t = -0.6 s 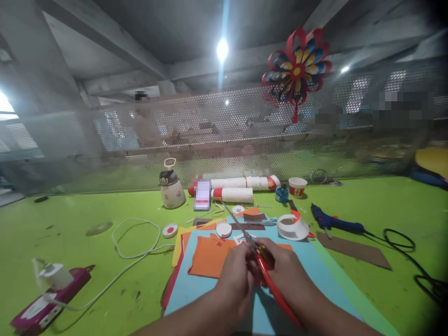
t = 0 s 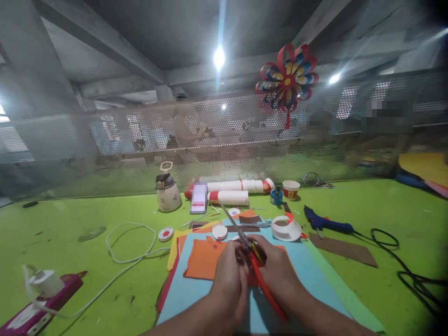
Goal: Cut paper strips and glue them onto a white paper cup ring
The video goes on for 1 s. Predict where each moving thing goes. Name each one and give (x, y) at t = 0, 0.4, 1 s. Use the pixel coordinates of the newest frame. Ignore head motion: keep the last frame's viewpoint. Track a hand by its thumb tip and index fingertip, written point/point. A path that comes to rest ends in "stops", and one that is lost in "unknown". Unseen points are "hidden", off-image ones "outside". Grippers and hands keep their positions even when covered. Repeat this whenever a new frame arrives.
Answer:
red-handled scissors: (250, 251) (255, 253) (260, 247)
left hand: (243, 243)/(251, 243) (236, 240)/(242, 237) (247, 246)/(247, 249)
right hand: (249, 256)/(242, 246) (248, 261)/(244, 239) (243, 254)/(248, 235)

